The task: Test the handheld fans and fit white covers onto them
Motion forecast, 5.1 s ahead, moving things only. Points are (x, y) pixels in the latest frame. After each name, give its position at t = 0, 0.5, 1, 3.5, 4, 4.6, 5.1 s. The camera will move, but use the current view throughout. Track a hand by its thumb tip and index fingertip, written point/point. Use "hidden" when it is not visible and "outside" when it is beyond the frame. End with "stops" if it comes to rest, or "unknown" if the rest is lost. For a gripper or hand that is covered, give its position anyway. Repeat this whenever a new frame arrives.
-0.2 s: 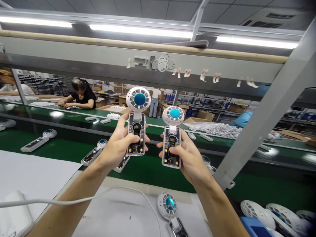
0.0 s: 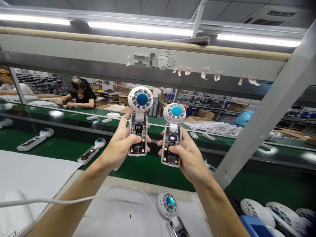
white handheld fan with open handle: (173, 135) (173, 137) (173, 135) hidden (179, 143) (170, 164) (160, 163)
white handheld fan with open handle: (139, 122) (139, 124) hidden (63, 126) (139, 137) (127, 149) (110, 153)
white handheld fan with open handle: (209, 167) (209, 167) (209, 167) (209, 167) (209, 167) (209, 167) (133, 157)
left hand: (144, 137)/(137, 112) (145, 142)/(141, 116) (145, 136)/(139, 116) (98, 116)/(89, 120) (130, 134)/(125, 127) (127, 148)/(123, 144) (132, 156)/(129, 154)
right hand: (168, 147)/(168, 128) (171, 152)/(170, 124) (170, 145)/(170, 125) (191, 141)/(193, 141) (168, 143)/(171, 139) (166, 157)/(169, 155) (163, 152)/(165, 147)

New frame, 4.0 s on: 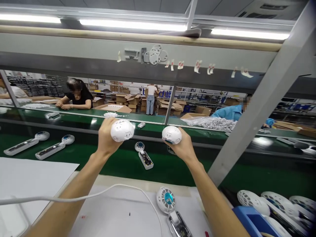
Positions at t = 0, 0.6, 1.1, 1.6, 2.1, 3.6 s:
white handheld fan with open handle: (172, 138) (166, 160) (66, 153) stops
white handheld fan with open handle: (121, 130) (120, 146) (24, 143) stops
white handheld fan with open handle: (144, 155) (144, 155) (129, 155) (133, 131) (138, 127) (176, 145)
left hand: (127, 132)/(121, 125) (125, 147)/(121, 143) (131, 154)/(127, 153) (136, 136)/(137, 129) (143, 141)/(141, 121) (162, 159)/(154, 131)
right hand: (165, 140)/(168, 135) (165, 154)/(167, 151) (161, 148)/(163, 144) (158, 149)/(156, 143) (156, 137)/(152, 135) (161, 136)/(150, 132)

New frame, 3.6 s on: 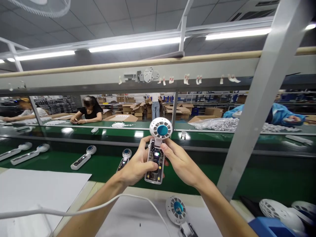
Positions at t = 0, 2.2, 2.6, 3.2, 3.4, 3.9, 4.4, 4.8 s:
white handheld fan with open handle: (158, 150) hidden (178, 149) (175, 166) (172, 170) (157, 172) stops
white power bank with cable: (32, 225) outside outside (53, 214) (64, 205) stops
left hand: (162, 164)/(156, 139) (54, 201)/(51, 192) (59, 199)/(59, 191) (70, 206)/(67, 193) (85, 192)/(84, 180) (173, 156)/(168, 165) (163, 152)/(150, 155) (165, 156)/(147, 159)

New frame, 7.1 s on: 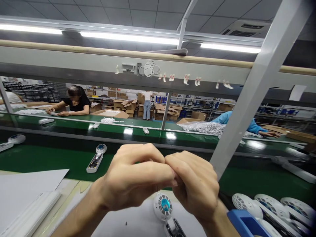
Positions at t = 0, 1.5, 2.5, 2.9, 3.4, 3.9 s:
left hand: (174, 176)/(173, 183) (168, 170)/(175, 183) (167, 171)/(170, 178) (168, 181)/(167, 181) (174, 189)/(169, 185) (173, 188)/(174, 193)
right hand: (168, 164)/(160, 167) (170, 165)/(162, 173) (169, 166)/(162, 173) (166, 168)/(161, 177) (166, 176)/(160, 184) (169, 177)/(163, 186)

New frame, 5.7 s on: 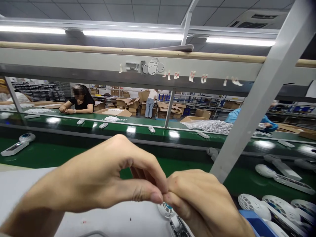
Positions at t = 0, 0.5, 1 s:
left hand: (165, 198)/(171, 199) (164, 203)/(171, 226) (167, 211)/(177, 236)
right hand: (167, 197)/(173, 211) (172, 217)/(185, 226) (177, 225)/(188, 234)

